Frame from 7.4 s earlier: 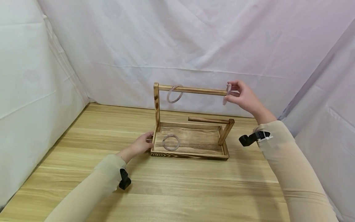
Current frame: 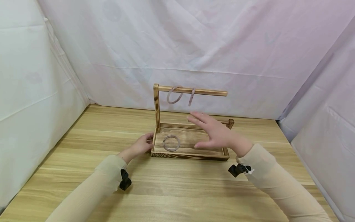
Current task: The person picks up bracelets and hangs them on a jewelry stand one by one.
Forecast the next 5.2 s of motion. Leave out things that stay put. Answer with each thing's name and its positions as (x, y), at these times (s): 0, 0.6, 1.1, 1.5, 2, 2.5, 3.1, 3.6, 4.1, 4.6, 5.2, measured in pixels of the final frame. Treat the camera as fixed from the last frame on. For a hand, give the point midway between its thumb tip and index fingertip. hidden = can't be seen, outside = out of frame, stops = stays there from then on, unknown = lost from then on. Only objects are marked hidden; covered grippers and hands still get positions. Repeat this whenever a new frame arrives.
pale lilac translucent bangle: (171, 143) (171, 143) (171, 143) (171, 143) (171, 143) (171, 143) (170, 143) (170, 143) (172, 142) (175, 142) (181, 142)
right hand: (191, 133) (180, 140) (174, 140) (172, 139) (169, 139) (167, 141) (165, 143) (166, 144) (170, 142) (174, 141) (181, 143)

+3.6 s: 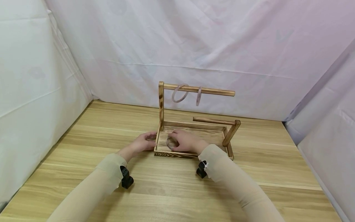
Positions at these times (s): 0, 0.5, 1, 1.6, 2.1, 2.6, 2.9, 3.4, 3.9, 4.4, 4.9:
pale lilac translucent bangle: (174, 142) (176, 141) (179, 142) (185, 142) (193, 142) (200, 141) (204, 140) (211, 135) (219, 126) (226, 122) (232, 116)
right hand: (170, 143) (173, 141) (178, 141) (185, 143) (190, 143) (197, 140) (201, 140) (209, 134) (218, 125) (225, 119) (232, 113)

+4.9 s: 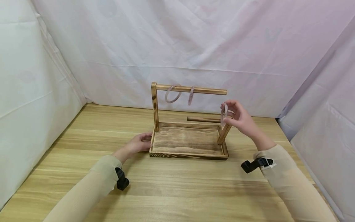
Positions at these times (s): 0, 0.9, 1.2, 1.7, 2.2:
pale lilac translucent bangle: (224, 115) (228, 103) (230, 100) (229, 97) (226, 94)
right hand: (225, 111) (229, 100) (230, 96) (230, 92) (227, 90)

